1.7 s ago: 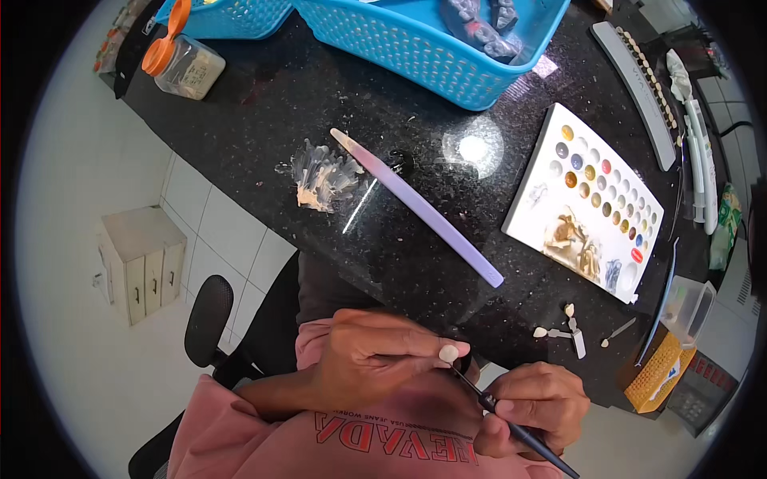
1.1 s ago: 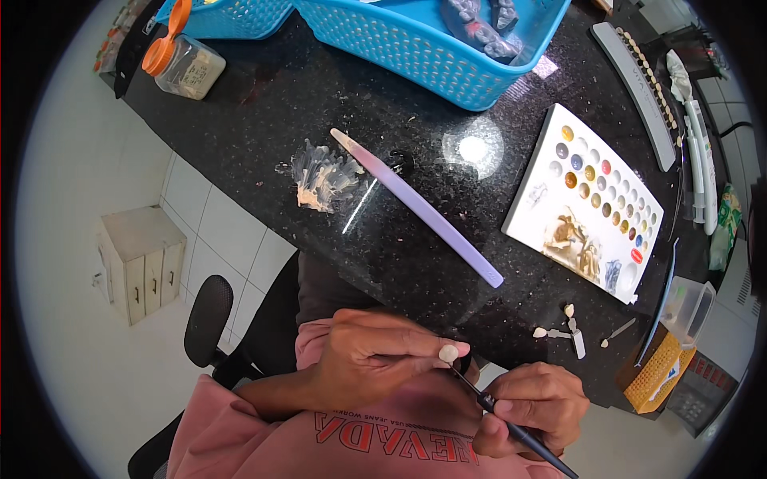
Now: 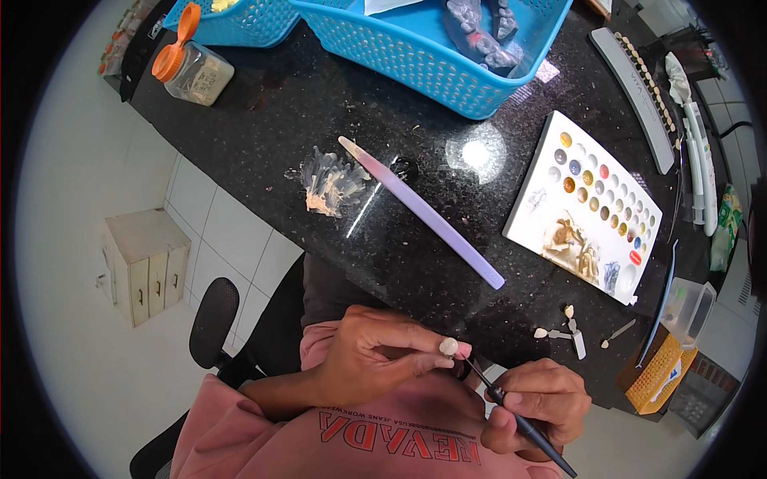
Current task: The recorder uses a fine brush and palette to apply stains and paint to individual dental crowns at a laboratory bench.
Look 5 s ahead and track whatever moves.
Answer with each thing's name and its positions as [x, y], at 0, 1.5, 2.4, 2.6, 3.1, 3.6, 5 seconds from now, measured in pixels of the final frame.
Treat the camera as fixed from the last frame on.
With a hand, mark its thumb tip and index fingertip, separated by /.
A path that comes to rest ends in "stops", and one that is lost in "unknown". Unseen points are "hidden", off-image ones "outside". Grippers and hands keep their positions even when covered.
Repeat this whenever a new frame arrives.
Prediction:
fine black paint brush: [523, 423] [521, 432] [508, 422] [509, 422] [506, 422] [509, 424] [520, 430]
white dental crown: [448, 346] [449, 361] [440, 331] [440, 333] [441, 334] [439, 336] [440, 354]
left hand: [445, 360]/[462, 342] [440, 354]/[457, 344] [440, 352]/[449, 338] [440, 352]/[450, 338] [441, 355]/[450, 340] [440, 356]/[451, 340] [427, 346]/[449, 337]
right hand: [492, 403]/[517, 395] [489, 412]/[500, 407] [475, 395]/[493, 394] [472, 395]/[492, 394] [468, 397]/[490, 397] [471, 401]/[493, 399] [486, 408]/[499, 404]

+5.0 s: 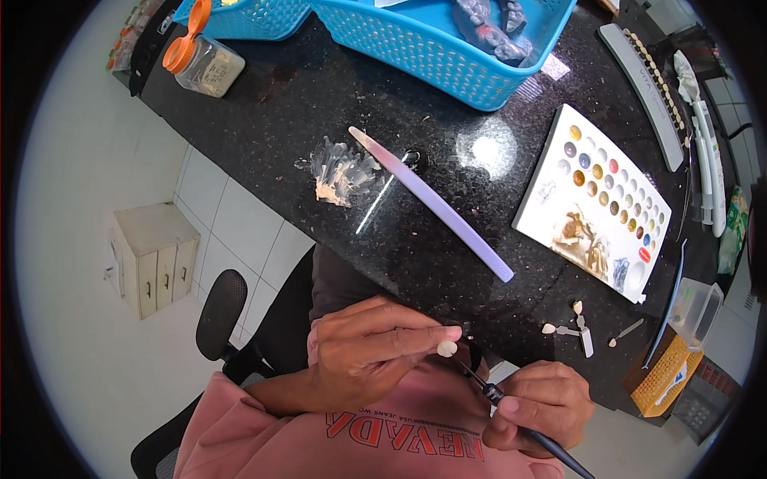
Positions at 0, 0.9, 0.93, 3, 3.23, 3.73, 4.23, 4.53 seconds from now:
fine black paint brush: [525, 429] [538, 453] [544, 451] [527, 427] [520, 424] stops
white dental crown: [447, 348] [449, 305] [454, 308] [458, 343] stops
left hand: [435, 341]/[457, 332] [436, 328]/[451, 318] [436, 330]/[452, 321] [449, 347]/[467, 339] stops
right hand: [492, 405]/[505, 400] [495, 427]/[499, 410] [506, 431]/[511, 409] [494, 401]/[525, 393] [487, 396]/[517, 390] [480, 396]/[512, 391] stops

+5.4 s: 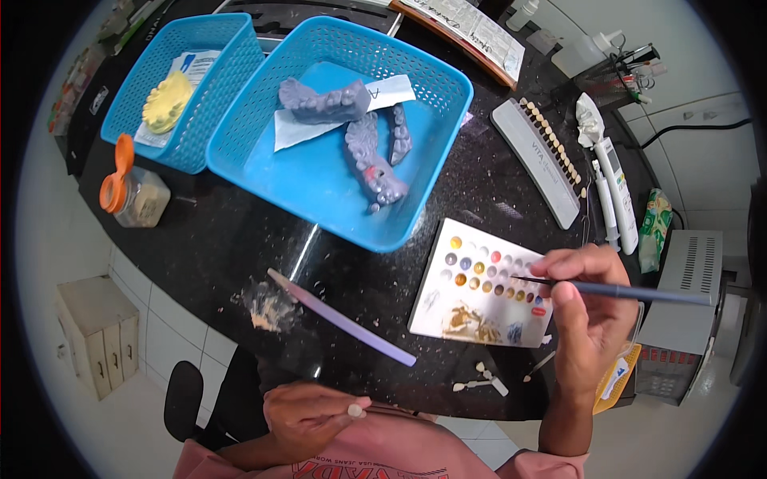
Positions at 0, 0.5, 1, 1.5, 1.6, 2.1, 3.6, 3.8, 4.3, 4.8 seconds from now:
fine black paint brush: [609, 290] [575, 239] [573, 242] [572, 247] [574, 248] [556, 433] [444, 454] [444, 453] [457, 454] [615, 320]
white dental crown: [356, 411] [355, 426] [355, 429] [356, 427] [355, 428] [372, 403] [368, 397] [368, 397] [371, 397] [359, 397]
right hand: [560, 283]/[558, 271] [509, 264]/[513, 256] [504, 270]/[507, 258] [504, 272]/[506, 260] [504, 275]/[508, 264] [525, 435]/[534, 403] [402, 437]/[423, 434] [401, 437]/[422, 433] [419, 446]/[436, 432] [584, 306]/[590, 291]

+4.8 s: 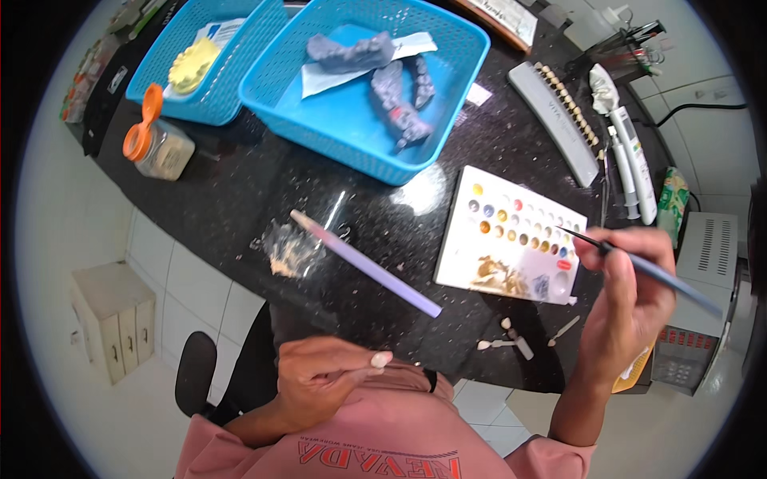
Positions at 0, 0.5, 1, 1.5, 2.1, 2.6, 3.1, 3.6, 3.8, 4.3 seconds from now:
fine black paint brush: [642, 266] [593, 190] [590, 197] [510, 407] [464, 412] [463, 413] [462, 417] [480, 416] [552, 370] [599, 202]
white dental crown: [380, 359] [382, 379] [378, 382] [391, 355] [387, 353] [387, 355] [387, 356] [391, 355] [384, 358] [381, 378]
left hand: [371, 367]/[380, 355] [378, 375]/[379, 372] [375, 377]/[382, 371] [386, 366]/[391, 353] [381, 365]/[388, 352] [382, 366]/[388, 351] [384, 366]/[388, 355] [387, 365]/[390, 354] [381, 369]/[388, 354] [380, 375]/[377, 373]
right hand: [611, 249]/[615, 237] [538, 206]/[541, 208] [536, 214]/[539, 215] [484, 411]/[509, 386] [424, 393]/[442, 387] [424, 395]/[441, 389] [420, 396]/[439, 391] [438, 406]/[462, 388] [527, 370]/[552, 336] [542, 207]/[546, 208]

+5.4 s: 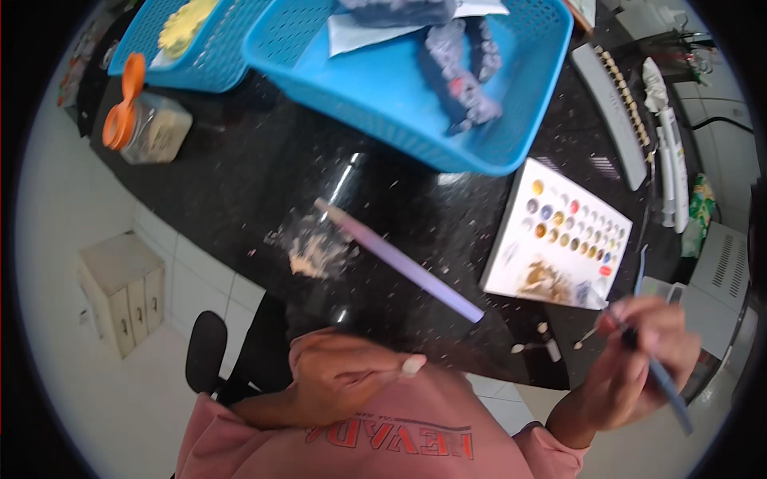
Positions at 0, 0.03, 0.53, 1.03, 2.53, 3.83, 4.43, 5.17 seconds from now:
fine black paint brush: [654, 369] [633, 391] [496, 414] [493, 413] [497, 420] [497, 424] [663, 214] [682, 261]
white dental crown: [411, 365] [411, 364] [404, 345] [407, 346] [427, 363] [427, 364] stops
left hand: [399, 367]/[405, 361] [404, 366]/[409, 359] [398, 361]/[403, 350] [399, 361]/[403, 350] [390, 368]/[403, 349] [393, 364]/[399, 350] [381, 371]/[399, 353] [382, 371]/[392, 352]
right hand: [629, 362]/[635, 331] [608, 390]/[617, 352] [457, 391]/[477, 388] [453, 390]/[471, 384] [462, 399]/[483, 400] [466, 411]/[485, 402] [623, 204]/[619, 203] [651, 227]/[649, 217]

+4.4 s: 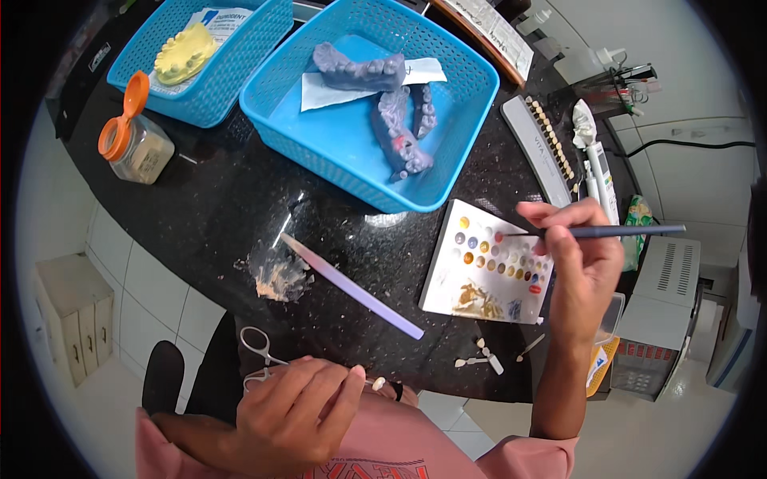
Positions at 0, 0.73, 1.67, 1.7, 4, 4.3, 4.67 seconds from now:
fine black paint brush: [592, 231] [612, 266] [461, 428] [461, 429] [456, 429] [460, 433] [461, 426]
left hand: [339, 393]/[355, 373] [340, 392]/[348, 373] [356, 387]/[354, 375] stops
right hand: [553, 227]/[549, 227] [579, 243]/[578, 235] [424, 412]/[446, 408] [424, 412]/[446, 408] [422, 421]/[445, 409] [423, 422]/[446, 413] [423, 415]/[446, 406]

